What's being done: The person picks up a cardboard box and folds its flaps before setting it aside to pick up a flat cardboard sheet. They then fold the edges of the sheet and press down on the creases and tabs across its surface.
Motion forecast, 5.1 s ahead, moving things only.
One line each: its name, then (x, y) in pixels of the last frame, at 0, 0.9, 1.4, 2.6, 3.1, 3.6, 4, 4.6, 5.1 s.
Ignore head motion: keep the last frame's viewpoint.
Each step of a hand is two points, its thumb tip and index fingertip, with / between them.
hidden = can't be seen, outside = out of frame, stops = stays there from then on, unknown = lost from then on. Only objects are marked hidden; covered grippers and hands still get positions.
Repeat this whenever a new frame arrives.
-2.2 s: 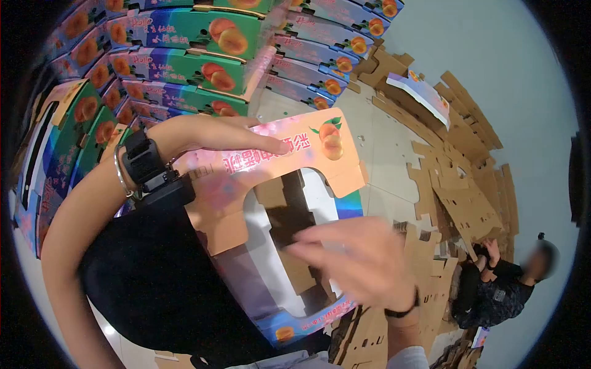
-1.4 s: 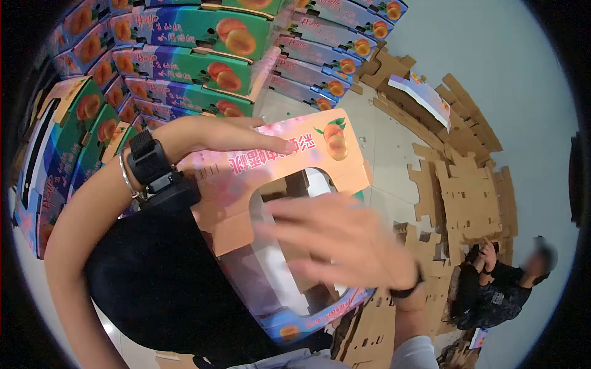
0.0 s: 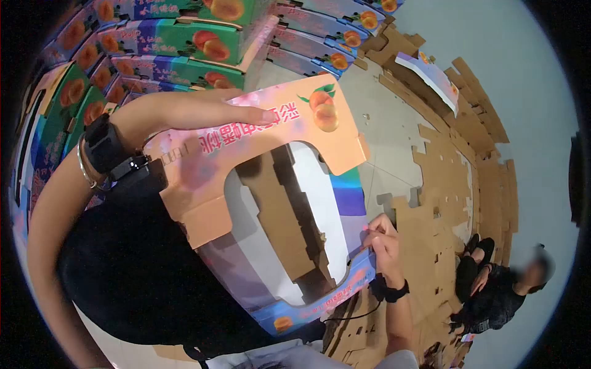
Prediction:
peach-printed cardboard box: (272, 208) (280, 203) (280, 207) (276, 206) (305, 215) (296, 212) (292, 209) (299, 216) (293, 215)
left hand: (271, 121)/(264, 109) (282, 123)/(263, 109) (277, 124)/(252, 112) (273, 127)/(255, 122) (341, 140)/(306, 81) (328, 142)/(280, 92) (301, 132)/(267, 97) (288, 127)/(258, 99) (292, 131)/(264, 98)
right hand: (371, 238)/(367, 243) (383, 226)/(378, 235) (370, 233)/(374, 242) (391, 231)/(388, 219) (381, 267)/(392, 260) (377, 266)/(382, 258) (374, 266)/(384, 257) (372, 262)/(385, 264) (373, 265)/(373, 271)

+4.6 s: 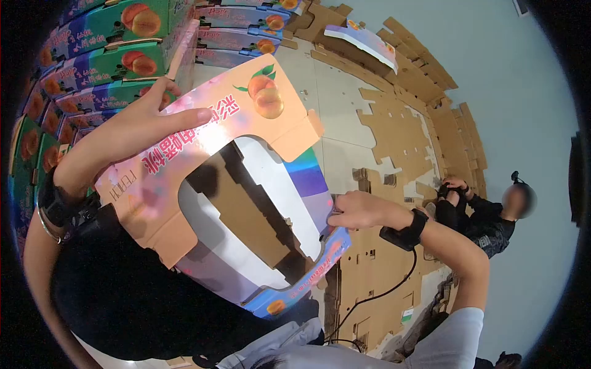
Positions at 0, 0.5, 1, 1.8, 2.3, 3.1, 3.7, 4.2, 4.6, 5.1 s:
peach-printed cardboard box: (240, 194) (235, 194) (238, 196) (227, 196) (229, 192) (231, 196) (234, 196) (230, 198) (232, 194) (234, 187)
left hand: (202, 113)/(180, 99) (206, 116)/(184, 97) (214, 124)/(181, 91) (206, 111)/(184, 85) (216, 112)/(194, 89) (223, 120)/(197, 110) (224, 112)/(190, 100) (222, 117)/(190, 105) (218, 108)/(188, 102) (229, 100)/(192, 87)
right hand: (330, 223)/(347, 223) (334, 227)/(338, 233) (339, 227)/(345, 237) (265, 302)/(258, 293) (245, 312)/(244, 303) (261, 329)/(251, 315) (253, 326)/(249, 321) (272, 323)/(257, 321) (304, 230)/(302, 198) (313, 233)/(332, 175)

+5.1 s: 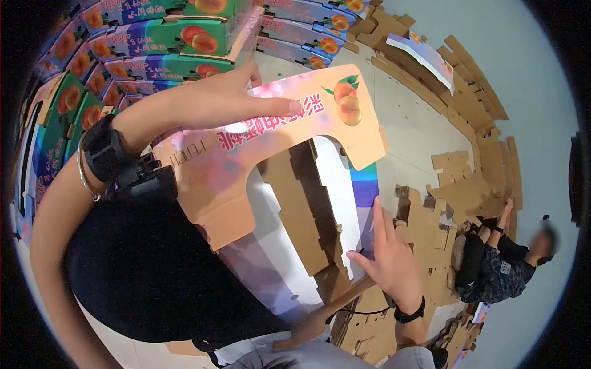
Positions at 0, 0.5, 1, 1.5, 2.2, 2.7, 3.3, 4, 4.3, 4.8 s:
peach-printed cardboard box: (284, 198) (279, 204) (286, 206) (290, 214) (330, 189) (320, 175) (327, 171) (314, 182) (308, 177) (311, 168)
left hand: (296, 111)/(252, 84) (282, 120)/(247, 103) (285, 120)/(249, 93) (289, 123)/(244, 91) (320, 98)/(267, 88) (298, 102)/(265, 102) (304, 99)/(268, 106) (274, 111)/(246, 116) (268, 108)/(244, 115) (278, 102)/(258, 106)
right hand: (351, 255)/(382, 201) (341, 256)/(377, 203) (383, 268)/(387, 248) (411, 278)/(412, 272) (409, 263)/(400, 262) (408, 244)/(405, 239) (416, 236)/(409, 232) (393, 301)/(382, 276) (358, 187)/(363, 135) (355, 189)/(371, 139)

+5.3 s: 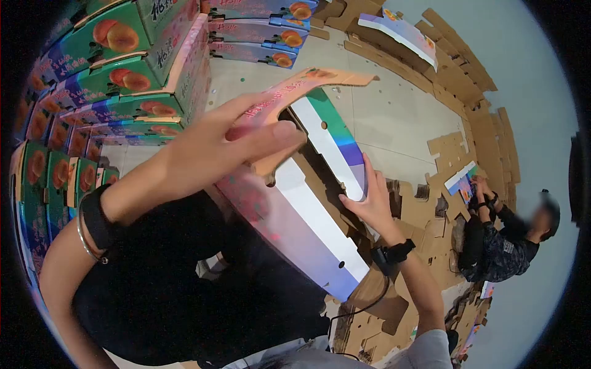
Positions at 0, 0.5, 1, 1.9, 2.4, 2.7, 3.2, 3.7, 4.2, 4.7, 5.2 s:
peach-printed cardboard box: (305, 189) (295, 185) (297, 190) (315, 188) (311, 191) (322, 200) (323, 197) (331, 196) (330, 183) (328, 182) (337, 200)
left hand: (287, 140)/(279, 103) (233, 71)/(251, 73) (271, 198)/(321, 193) (245, 209)/(262, 193) (201, 163)/(215, 154) (205, 176)/(217, 170) (210, 173)/(225, 165) (229, 197)/(251, 192) (253, 193)/(290, 185) (247, 195)/(273, 187) (225, 160)/(243, 148)
right hand: (342, 200)/(367, 155) (341, 198)/(366, 155) (342, 198)/(366, 155) (390, 173)/(386, 159) (415, 235)/(412, 219) (441, 232)/(448, 208) unknown

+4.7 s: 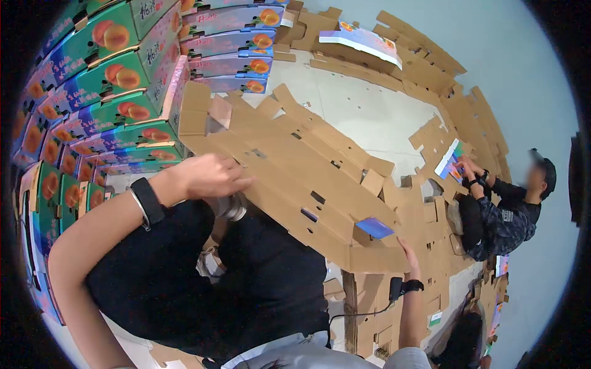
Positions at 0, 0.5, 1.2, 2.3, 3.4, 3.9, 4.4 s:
peach-printed cardboard box: (300, 177) (308, 190) (309, 188) (295, 168) (300, 161) (290, 160) (302, 159)
left hand: (226, 186)/(246, 177) (210, 164)/(222, 153) (204, 209)/(236, 199) (203, 210)/(230, 192) (236, 149)/(242, 143) (226, 155)/(230, 149) (230, 158)/(231, 147)
right hand: (401, 240)/(395, 237) (375, 293)/(376, 281) (301, 278)/(301, 289) (280, 225)/(298, 234) (299, 192)/(295, 204) (260, 172)/(253, 154) (258, 179)/(248, 166)

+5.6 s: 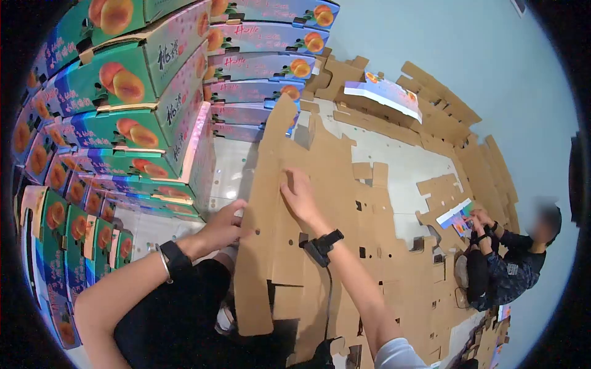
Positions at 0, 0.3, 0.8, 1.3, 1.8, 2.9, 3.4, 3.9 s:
peach-printed cardboard box: (319, 231) (320, 224) (312, 229) (307, 233) (308, 232) (319, 240) (312, 241) (323, 242)
left hand: (253, 234)/(254, 212) (251, 235)/(252, 212) (237, 239)/(237, 218) (234, 240)/(233, 216) (232, 235)/(232, 213) (235, 236)/(238, 213) (234, 236)/(237, 213) (240, 239)/(243, 219)
right hand: (283, 185)/(287, 171) (280, 182)/(281, 170) (340, 203)/(343, 196) (360, 218)/(364, 214) (359, 224)/(362, 218) (370, 273)/(372, 264) (374, 280)/(377, 270) (376, 234)/(378, 239)

